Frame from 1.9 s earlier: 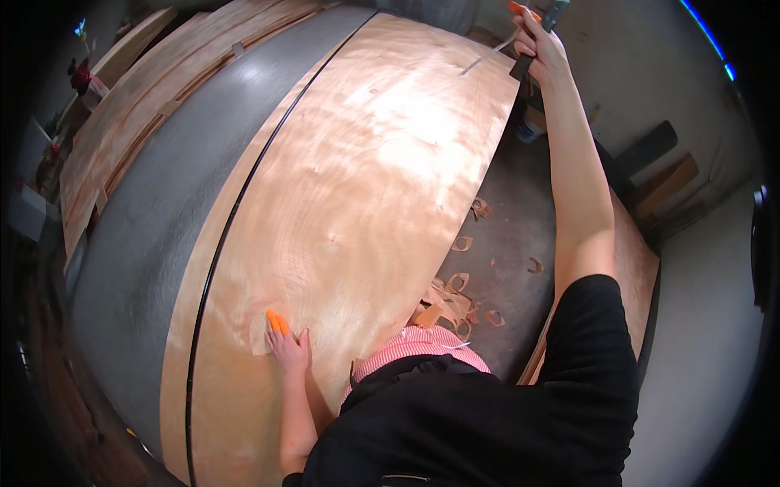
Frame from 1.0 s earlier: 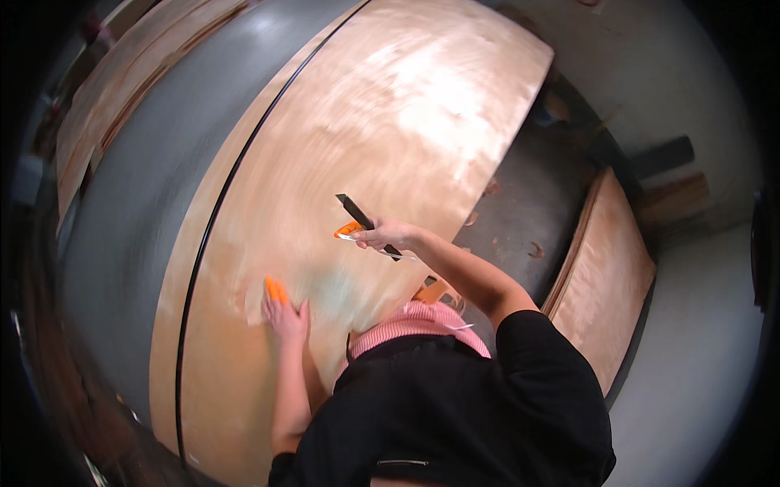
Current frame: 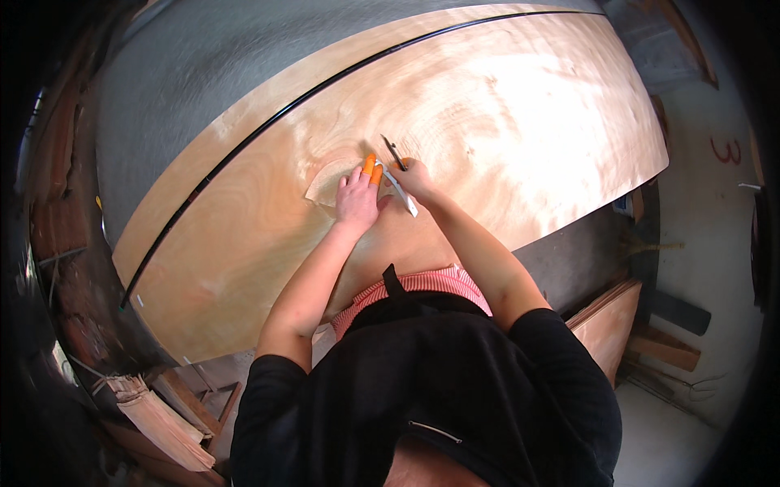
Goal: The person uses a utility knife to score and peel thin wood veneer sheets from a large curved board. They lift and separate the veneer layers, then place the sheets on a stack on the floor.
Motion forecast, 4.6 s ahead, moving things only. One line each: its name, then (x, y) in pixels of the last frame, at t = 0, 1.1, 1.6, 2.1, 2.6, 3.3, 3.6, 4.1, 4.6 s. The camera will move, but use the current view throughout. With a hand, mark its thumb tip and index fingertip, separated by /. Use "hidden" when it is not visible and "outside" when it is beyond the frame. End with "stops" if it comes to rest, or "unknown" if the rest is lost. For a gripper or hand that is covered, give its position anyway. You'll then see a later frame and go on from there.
black utility knife: (395, 155) (326, 180) (330, 184) (355, 157) (355, 152) (378, 152) (380, 185) (418, 167) (490, 240)
white tape strip: (396, 186) (315, 191) (323, 200) (338, 164) (337, 161) (370, 170) (369, 201) (412, 175) (488, 249)
left hand: (387, 197)/(379, 169) (346, 225)/(323, 205) (342, 220)/(309, 198) (334, 196)/(316, 174) (340, 186)/(328, 160) (336, 185)/(328, 163) (373, 224)/(361, 198) (359, 210)/(344, 177) (375, 206)/(360, 179)
right hand: (389, 169)/(393, 173) (329, 197)/(335, 200) (337, 201)/(341, 201) (345, 165)/(345, 170) (346, 165)/(347, 169) (380, 169)/(382, 177) (374, 200)/(376, 206) (414, 178)/(411, 183) (484, 250)/(481, 248)

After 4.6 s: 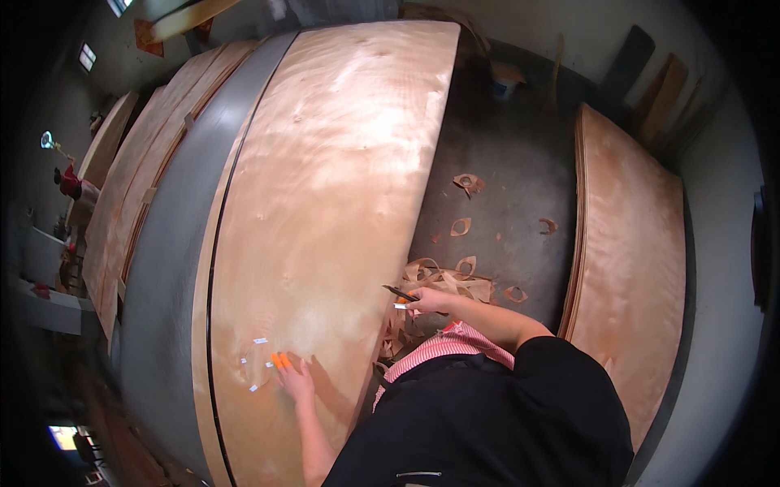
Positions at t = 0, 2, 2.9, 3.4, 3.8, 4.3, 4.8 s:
black utility knife: (403, 295) (397, 100) (430, 88) (452, 98) (461, 104) (478, 138) (496, 176)
white tape strip: (403, 306) (397, 98) (399, 87) (397, 90) (396, 90) hidden hidden
left hand: (304, 361)/(281, 353) (424, 106)/(406, 102) (414, 100)/(393, 93) (417, 100)/(401, 96) (428, 105)/(413, 97) (451, 166)/(433, 154) (491, 245)/(473, 249)
right hand: (406, 307)/(405, 307) (400, 101)/(400, 100) (431, 91)/(431, 94) (454, 102)/(451, 105) (463, 107)/(462, 110) (484, 141)/(482, 144) (505, 175)/(503, 178)

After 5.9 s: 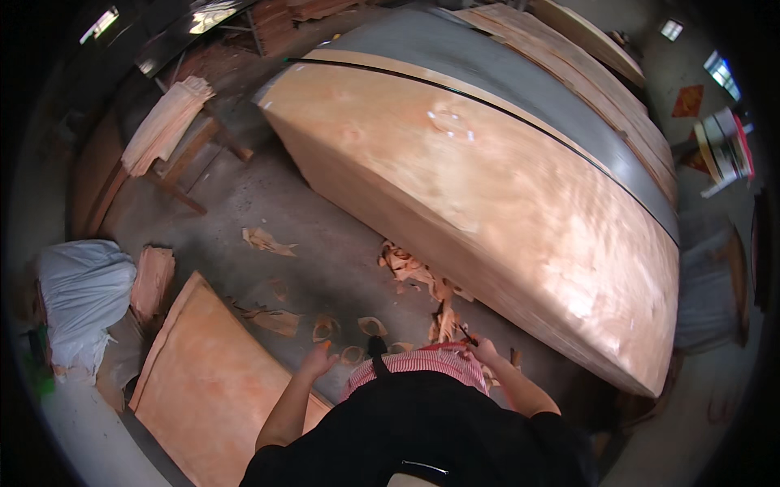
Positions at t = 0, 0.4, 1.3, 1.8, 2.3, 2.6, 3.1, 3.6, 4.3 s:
black utility knife: (469, 337) (415, 260) (306, 113) (303, 116) (300, 103) (301, 70) (306, 61) (298, 40) (249, 127)
large patched veneer sheet: (512, 189) (512, 189) (512, 189) (512, 189) (512, 189) (512, 189) (363, 59) (337, 28) (335, 95)
long black rod with green cap: (518, 118) (518, 118) (518, 118) (518, 118) (518, 118) (377, 53) (384, 73) (388, 75) (278, 82)
left hand: (338, 355)/(330, 341) (301, 318)/(296, 314) (201, 237)/(202, 240) (212, 126)/(212, 130) (268, 72)/(276, 65) (287, 77)/(293, 75) (264, 73)/(267, 75) (270, 80)/(266, 82) (268, 83)/(269, 84)
right hand: (467, 345)/(466, 342) (389, 257)/(387, 250) (313, 112)/(314, 102) (310, 115)/(313, 104) (301, 104)/(308, 97) (302, 71)/(312, 65) (303, 63)/(307, 63) (294, 43)/(299, 38) (251, 122)/(252, 124)

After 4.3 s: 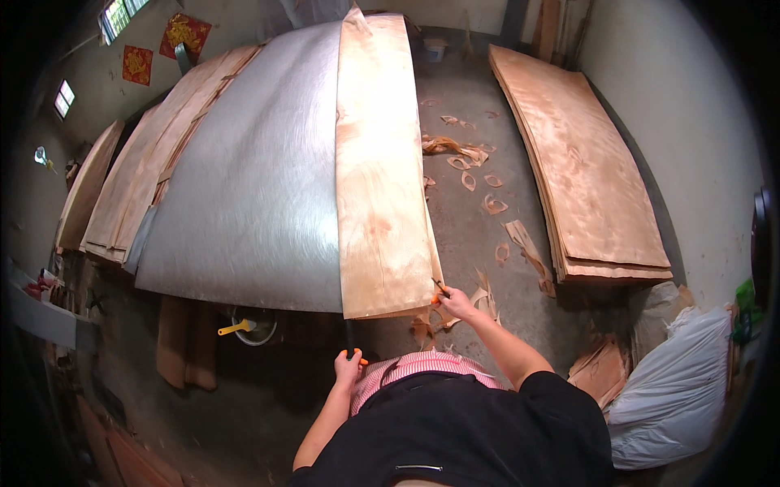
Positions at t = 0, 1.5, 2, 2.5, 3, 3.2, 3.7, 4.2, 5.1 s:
black utility knife: (442, 290) (444, 288) (447, 329) (434, 326) (464, 302) (506, 287) (604, 305) (665, 263) (684, 260)
large patched veneer sheet: (380, 152) (395, 120) (398, 127) (390, 127) (401, 106) (449, 118) (552, 150) (589, 155) (640, 173)
long black rod with green cap: (350, 335) (447, 330) hidden hidden hidden (505, 326) (614, 312) (660, 287) (684, 278)
ring-shaped veneer patch offcut: (337, 115) (337, 115) (337, 115) (342, 104) (323, 130) (323, 130) (323, 130) (323, 130) hidden
left hand: (360, 351)/(359, 353) (371, 256)/(376, 259) (369, 136)/(373, 146) (339, 113)/(340, 116) (354, 216)/(363, 221) (369, 238)/(377, 244) (454, 274)/(449, 281) (503, 254)/(507, 263) (576, 250)/(575, 249)
right hand: (436, 294)/(434, 297) (427, 300)/(429, 303) (430, 331)/(442, 329) (418, 328)/(432, 325) (442, 313)/(445, 309) (491, 294)/(488, 298) (613, 282)/(612, 289) (656, 266)/(656, 268) (679, 261)/(679, 263)

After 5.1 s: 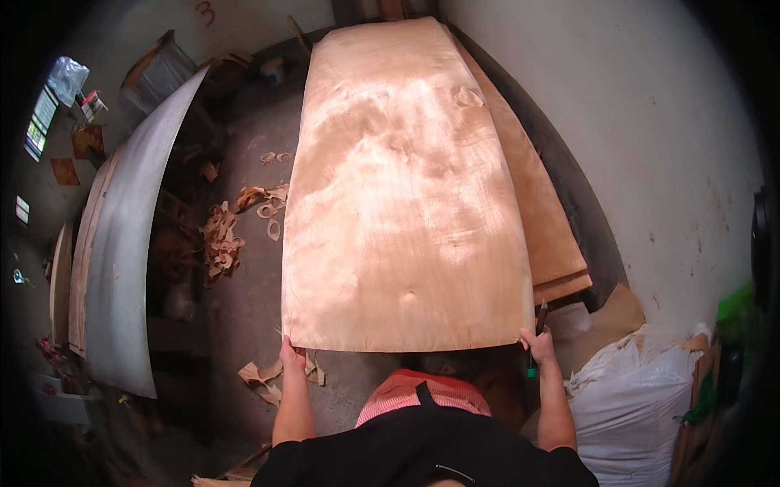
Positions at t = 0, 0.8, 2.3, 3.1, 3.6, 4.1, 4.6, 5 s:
black utility knife: (541, 321) (553, 280) hidden (588, 283) (609, 276) (565, 253) (497, 255) (491, 263)
large patched veneer sheet: (402, 177) (412, 173) (394, 235) (442, 236) (431, 239) (422, 242) (417, 253) (410, 242)
long black rod with green cap: (531, 363) (553, 300) (540, 298) (557, 291) (571, 277) (518, 222) (436, 219) (436, 219)
stack of veneer sheets: (546, 219) (546, 219) (546, 219) (546, 219) (546, 219) (546, 219) (428, 311) (389, 316)
left hand: (285, 334)/(291, 331) (343, 310)/(347, 310) (354, 319)/(359, 324) (379, 321)/(374, 305) (379, 319)/(374, 304) (331, 335)/(322, 327) (324, 320)/(323, 316) (353, 297)/(345, 283)
right hand: (522, 328)/(523, 332) (545, 284)/(547, 284) (548, 271)/(558, 264) (580, 291)/(588, 290) (605, 283)/(615, 279) (561, 258)/(567, 258) (500, 254)/(503, 254) (438, 274)/(433, 260)

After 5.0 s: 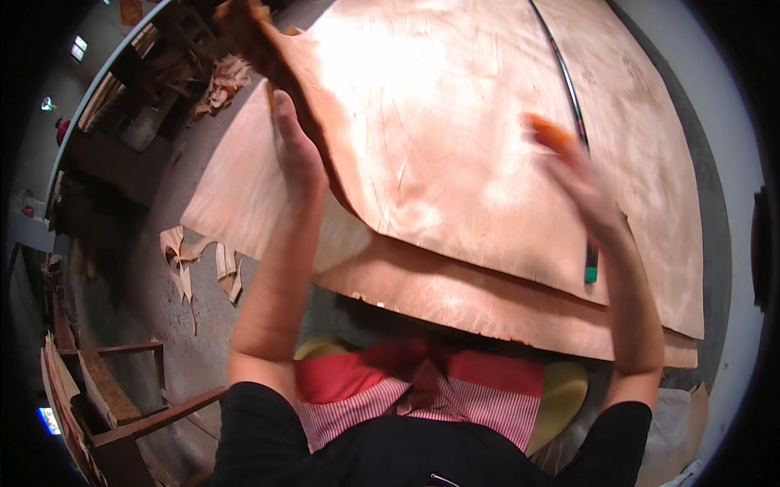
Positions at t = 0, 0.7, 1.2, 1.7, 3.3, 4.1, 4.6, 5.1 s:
black utility knife: (638, 228) (632, 244) stops
large patched veneer sheet: (487, 103) (472, 114) (480, 107) stops
stack of veneer sheets: (360, 213) (358, 96) (367, 85) (376, 83) stops
left hand: (275, 99)/(289, 81) (302, 133)/(297, 109) (301, 140)/(274, 119) (315, 128)/(288, 109) (297, 133)/(278, 112) (299, 134)/(279, 111) (303, 134)/(283, 113) (307, 133)/(288, 113)
right hand: (545, 160)/(539, 125) (315, 126)/(318, 124) (326, 124)/(328, 122) stops

